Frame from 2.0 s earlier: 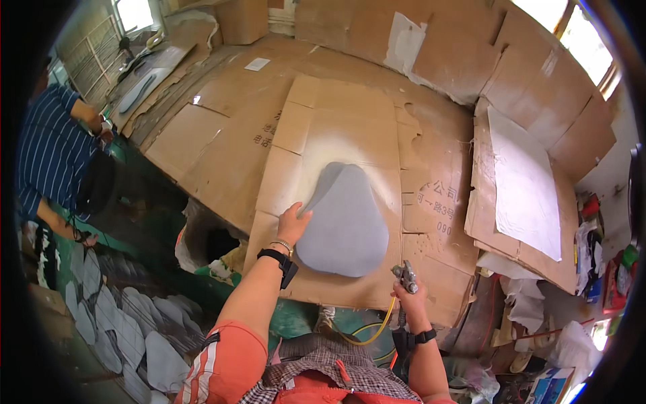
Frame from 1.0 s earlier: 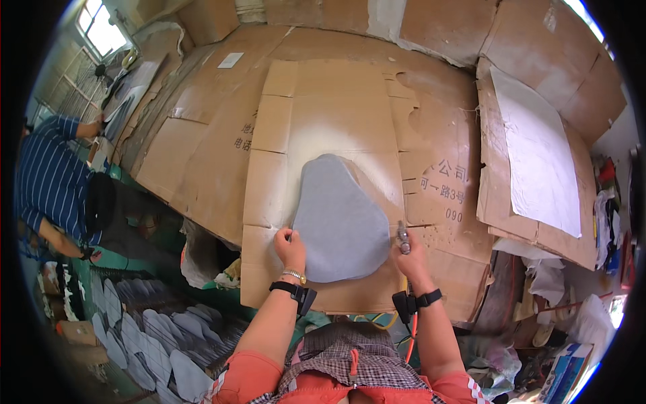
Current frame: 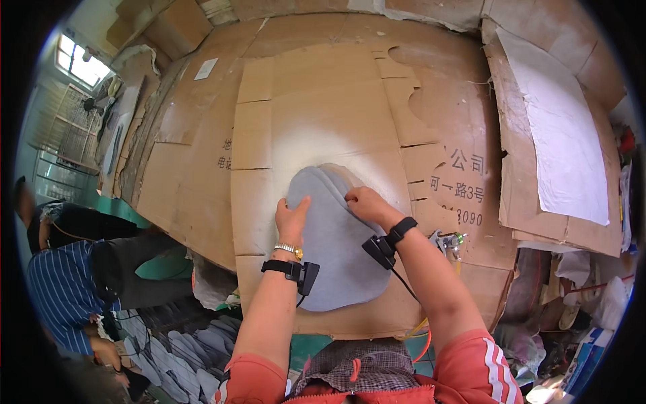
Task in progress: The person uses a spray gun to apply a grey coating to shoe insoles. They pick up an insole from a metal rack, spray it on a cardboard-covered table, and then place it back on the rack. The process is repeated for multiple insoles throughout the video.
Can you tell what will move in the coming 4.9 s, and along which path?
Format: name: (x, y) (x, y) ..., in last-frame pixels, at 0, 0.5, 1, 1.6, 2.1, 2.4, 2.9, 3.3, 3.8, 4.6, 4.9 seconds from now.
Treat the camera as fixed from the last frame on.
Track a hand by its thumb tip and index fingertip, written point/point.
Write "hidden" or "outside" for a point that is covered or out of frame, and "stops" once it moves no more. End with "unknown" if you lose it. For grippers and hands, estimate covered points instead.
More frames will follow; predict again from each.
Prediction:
metal spray gun: (446, 243) (446, 243) (446, 243) (446, 243) (446, 243) (434, 254) (439, 259) outside outside outside outside
left hand: (309, 198)/(285, 201) (315, 203)/(305, 199) (301, 223)/(292, 206) (311, 208)/(304, 199) (329, 199)/(307, 195) (315, 193)/(289, 188) (331, 268)/(313, 245) (231, 323)/(225, 315) (253, 317)/(252, 311) (248, 308)/(248, 303) (274, 293)/(274, 286)
right hand: (350, 201)/(347, 198) (363, 217)/(362, 215) (342, 201)/(349, 196) (353, 210)/(361, 212) (376, 226)/(381, 213) (427, 291)/(441, 263) (430, 273)/(449, 240) outside/(452, 394) outside outside outside

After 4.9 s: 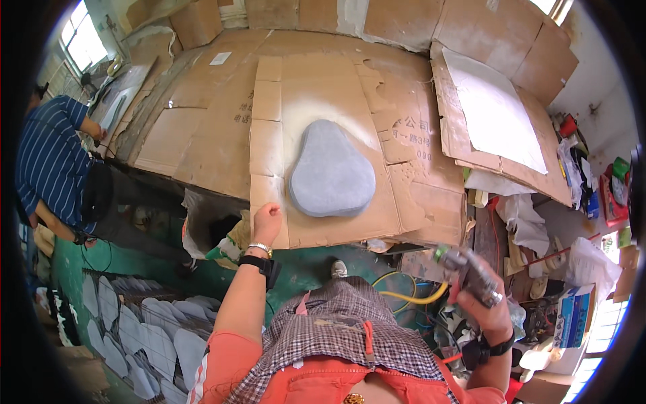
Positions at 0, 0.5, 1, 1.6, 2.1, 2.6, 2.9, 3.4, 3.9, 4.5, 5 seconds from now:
metal spray gun: (472, 275) (467, 280) (476, 275) (486, 264) (470, 275) (474, 293) (471, 251) (475, 299) (481, 290) (480, 308) (488, 303)
grey pear-shaped fabric piece: (331, 172) (331, 172) (333, 172) (332, 170) (335, 100) (206, 174) (208, 178) (211, 199) (202, 199) (202, 202) (182, 224)
left hand: (278, 211)/(278, 207) (300, 200)/(294, 192) (301, 196)/(298, 192) (310, 202)/(309, 191) (300, 95)/(292, 78) (178, 183)/(169, 167) (177, 188)/(168, 171) (174, 195)/(168, 176) (174, 210)/(165, 191) (174, 208)/(166, 189) (168, 219)/(160, 200)
right hand: (458, 296)/(463, 251) (457, 299)/(461, 256) (465, 291)/(469, 251) (476, 280)/(482, 243) (463, 291)/(463, 254) (467, 314)/(466, 271) (458, 268)/(465, 230) (463, 320)/(469, 277) (462, 316)/(470, 271) (463, 333)/(473, 290) (470, 330)/(484, 292)

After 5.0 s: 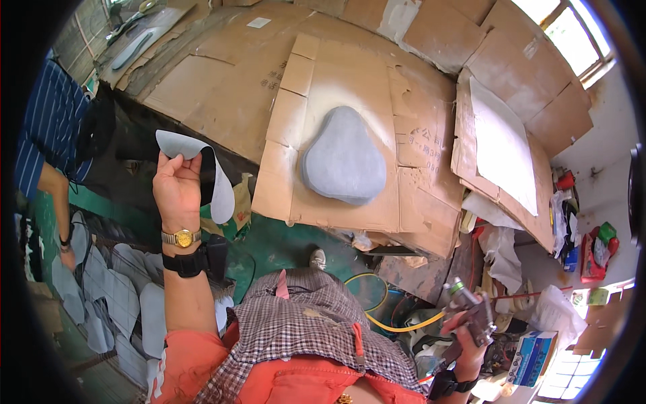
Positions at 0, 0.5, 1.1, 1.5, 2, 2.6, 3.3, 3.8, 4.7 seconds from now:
metal spray gun: (472, 311) (462, 251) (323, 226) (275, 238) (342, 239) (442, 243) (398, 217) (460, 260) (469, 286)
grey pear-shaped fabric piece: (200, 162) (220, 162) (115, 272) (121, 345) (133, 346) stops
grey pear-shaped fabric piece: (344, 158) (344, 158) (344, 158) (344, 158) (344, 158) (346, 154) (235, 198) (175, 221) (196, 185)
left hand: (178, 156)/(174, 135) (159, 200)/(148, 189) (86, 328)/(83, 328) (115, 373)/(114, 375) (222, 226)/(221, 220) (319, 171)/(319, 168) (213, 196)/(210, 191) (153, 207)/(158, 200) (163, 181)/(164, 176)
right hand: (463, 328)/(475, 297) (451, 273)/(450, 251) (326, 249)/(314, 222) (282, 259)/(267, 225) (335, 264)/(326, 225) (433, 256)/(436, 234) (394, 228)/(387, 220) (454, 275)/(456, 243) (457, 299)/(465, 271)

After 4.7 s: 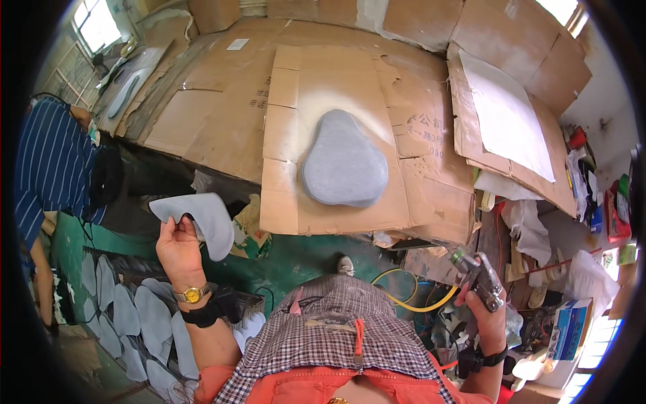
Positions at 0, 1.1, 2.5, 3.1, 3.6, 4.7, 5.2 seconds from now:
metal spray gun: (480, 278) (488, 253) (368, 237) (405, 237) (439, 237) (323, 268) (323, 286)
grey pear-shaped fabric piece: (200, 217) (216, 234) (170, 350) (193, 356) stops
grey pear-shaped fabric piece: (344, 162) (344, 162) (344, 162) (344, 162) (321, 172) outside outside
left hand: (169, 219)/(169, 214) (170, 221)/(161, 204) (204, 358)/(198, 361) (285, 205)/(283, 200) (296, 196)/(292, 191) (169, 400)/(156, 399) (238, 397)/(242, 398)
right hand: (467, 294)/(476, 261) (477, 271)/(482, 237) (370, 263)/(358, 221) (394, 257)/(400, 223) (427, 253)/(440, 226) (333, 293)/(312, 254) (328, 311)/(307, 273)

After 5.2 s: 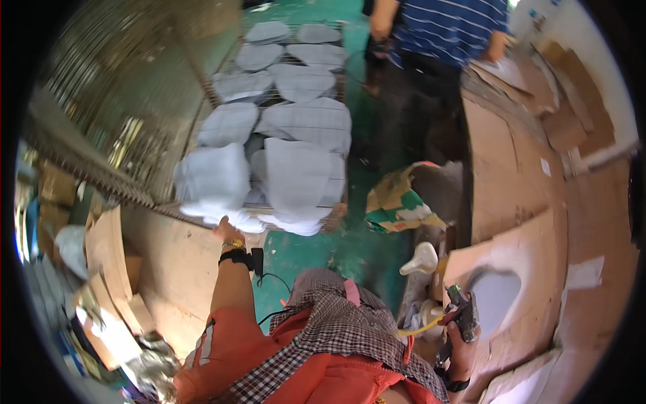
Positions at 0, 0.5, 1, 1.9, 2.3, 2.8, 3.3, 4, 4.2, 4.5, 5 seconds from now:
metal spray gun: (464, 313) (480, 385) (463, 403) (485, 396) (481, 403) (472, 403) outside (485, 391) (485, 374) (496, 340) (482, 307)
grey pear-shaped fabric piece: (215, 180) (323, 175) stops
grey pear-shaped fabric piece: (493, 300) (493, 300) (493, 300) (493, 300) (493, 300) (493, 300) (495, 290) (535, 286) (545, 273) (476, 211) (322, 85)
left hand: (225, 216)/(222, 218) (349, 154)/(340, 144) (423, 207)/(425, 194) (435, 225)/(438, 220) (448, 252)/(450, 249) (457, 264)/(462, 257) (464, 264)/(467, 260) (529, 275)/(538, 263) (536, 260)/(544, 243) (465, 211)/(470, 190) (321, 90)/(304, 86)
right hand: (448, 323)/(464, 297) (473, 384)/(480, 378) outside/(468, 394) (481, 392)/(489, 389) (478, 401)/(485, 396) outside/(478, 395) outside (483, 391)/(488, 385) (479, 376)/(487, 367) (487, 344)/(492, 333) (471, 315)/(484, 296)

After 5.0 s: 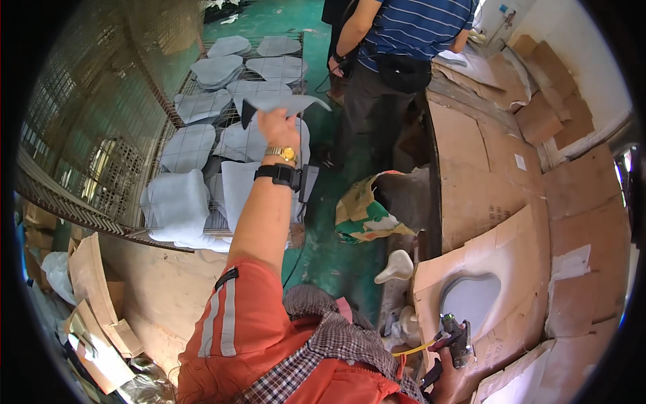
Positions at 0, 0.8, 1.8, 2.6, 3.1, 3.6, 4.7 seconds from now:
metal spray gun: (456, 340) outside outside outside outside outside (462, 383)
grey pear-shaped fabric piece: (283, 105) (272, 129) stops
grey pear-shaped fabric piece: (470, 302) (470, 302) (470, 302) (470, 302) (470, 302) (473, 310) (487, 294)
left hand: (284, 110)/(267, 105) (396, 203)/(396, 207) (413, 226)/(412, 226) (433, 275)/(435, 274) (437, 281)/(442, 273) (442, 285)/(447, 280) (476, 290)/(486, 272)
right hand: (443, 350)/(460, 328) outside outside outside outside outside (448, 392)/(450, 382)

